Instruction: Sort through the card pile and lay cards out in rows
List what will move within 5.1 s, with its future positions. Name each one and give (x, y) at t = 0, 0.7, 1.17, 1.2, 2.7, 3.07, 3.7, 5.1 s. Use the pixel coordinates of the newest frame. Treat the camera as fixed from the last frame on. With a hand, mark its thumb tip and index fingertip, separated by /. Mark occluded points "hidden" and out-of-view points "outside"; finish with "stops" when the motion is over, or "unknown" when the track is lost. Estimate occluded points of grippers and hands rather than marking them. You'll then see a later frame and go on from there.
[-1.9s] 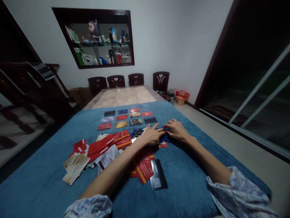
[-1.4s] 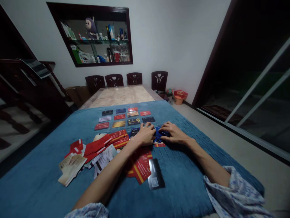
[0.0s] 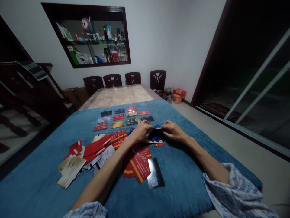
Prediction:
blue card with white text: (157, 129) (157, 128) (157, 127) (157, 127) (155, 125) (153, 127) (137, 124) (117, 117)
left hand: (150, 131)/(153, 132) (148, 131)/(155, 124) (148, 133)/(153, 124) (148, 133)/(153, 124) (146, 129)/(151, 121) (146, 132)/(149, 124) (131, 130)/(134, 125) (114, 122)/(115, 119)
right hand: (163, 131)/(158, 132) (162, 131)/(156, 125) (162, 130)/(156, 123) (161, 130)/(157, 123) (159, 129)/(157, 120) (158, 130)/(156, 122) (144, 128)/(140, 121) (124, 120)/(123, 117)

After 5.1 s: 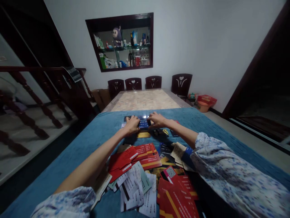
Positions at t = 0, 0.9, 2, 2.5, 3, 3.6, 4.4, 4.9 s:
blue card with white text: (144, 124) (143, 117) stops
left hand: (138, 128)/(140, 125) (138, 120)/(140, 119) unknown
right hand: (150, 128)/(148, 123) (148, 121)/(147, 117) (148, 120)/(148, 118) (148, 121)/(149, 117) (148, 117)/(147, 114) (146, 124)/(146, 126) (134, 153)/(131, 148) (134, 161)/(130, 154)

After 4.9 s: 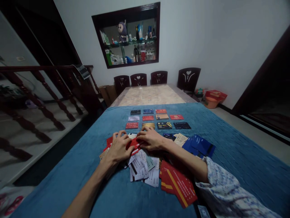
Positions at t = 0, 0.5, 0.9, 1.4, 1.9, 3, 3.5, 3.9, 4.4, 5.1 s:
red card with round gold emblem: (135, 142) (135, 142) (136, 139) (136, 137) (137, 135) (135, 136) (135, 136) (136, 136) (144, 134) (161, 127)
left hand: (134, 146)/(133, 144) (134, 146)/(134, 143) (131, 140)/(133, 143) (127, 140)/(134, 134) (128, 141)/(134, 133) (130, 142)/(131, 132) (130, 142)/(132, 133) (130, 141)/(133, 133) (139, 140)/(141, 132) (157, 132)/(158, 126)
right hand: (141, 147)/(137, 142) (139, 144)/(141, 146) (139, 138)/(143, 141) (142, 133)/(139, 135) (144, 135)/(138, 131) (142, 140)/(138, 129) (144, 140)/(141, 132) (144, 141)/(142, 132) (152, 139)/(150, 132) (169, 132)/(167, 126)

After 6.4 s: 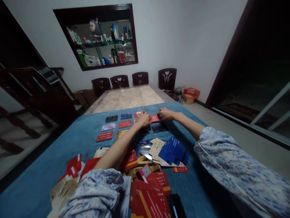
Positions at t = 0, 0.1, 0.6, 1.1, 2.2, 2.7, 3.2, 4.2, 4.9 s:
red card with lines of text: hidden hidden hidden hidden (120, 152) (120, 152) (116, 155) (118, 159) (118, 154)
left hand: (150, 123)/(150, 120) (150, 123)/(150, 120) (150, 124)/(151, 121) (150, 124)/(151, 121) (124, 130)/(128, 128) (108, 147)/(114, 141) (114, 161)/(115, 155) (117, 167)/(121, 163) (107, 160)/(116, 153)
right hand: (160, 121)/(159, 118) (160, 122)/(159, 118) (161, 121)/(159, 120) (161, 121)/(159, 120) (147, 122)/(145, 123) (129, 136)/(127, 138) (122, 158)/(121, 153) (128, 163)/(126, 160) (125, 150)/(122, 152)

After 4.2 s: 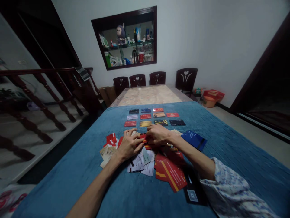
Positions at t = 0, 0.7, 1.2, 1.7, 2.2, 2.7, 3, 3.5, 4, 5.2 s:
red card with lines of text: (143, 138) (142, 135) (141, 134) (141, 133) (141, 133) (140, 133) (140, 132) (142, 131) (144, 126) (145, 116)
left hand: (143, 143)/(145, 142) (135, 137)/(141, 134) (133, 138)/(139, 130) (135, 139)/(141, 130) (134, 137)/(139, 128) (135, 139)/(138, 127) (135, 138)/(137, 127) (135, 138)/(139, 130) (137, 132)/(141, 126) (141, 120)/(143, 118)
right hand: (150, 142)/(149, 140) (148, 133)/(146, 135) (149, 132)/(144, 130) (148, 132)/(144, 129) (151, 135)/(143, 129) (149, 135)/(143, 128) (149, 136)/(144, 128) (148, 137)/(146, 129) (149, 131)/(149, 126) (151, 119)/(151, 117)

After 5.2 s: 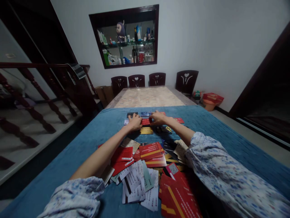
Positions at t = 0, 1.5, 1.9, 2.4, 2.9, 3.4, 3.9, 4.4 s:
left hand: (140, 125)/(142, 123) (141, 126)/(143, 120) (141, 124)/(144, 118) (146, 133)/(152, 126) (159, 143)/(167, 134) (184, 158)/(190, 150) (207, 169)/(208, 162) (221, 174)/(206, 162)
right hand: (151, 125)/(151, 122) (152, 123)/(151, 121) (153, 121)/(151, 118) (161, 124)/(159, 125) (176, 132)/(175, 133) (203, 144)/(199, 144) (218, 153)/(202, 145) (221, 160)/(203, 149)

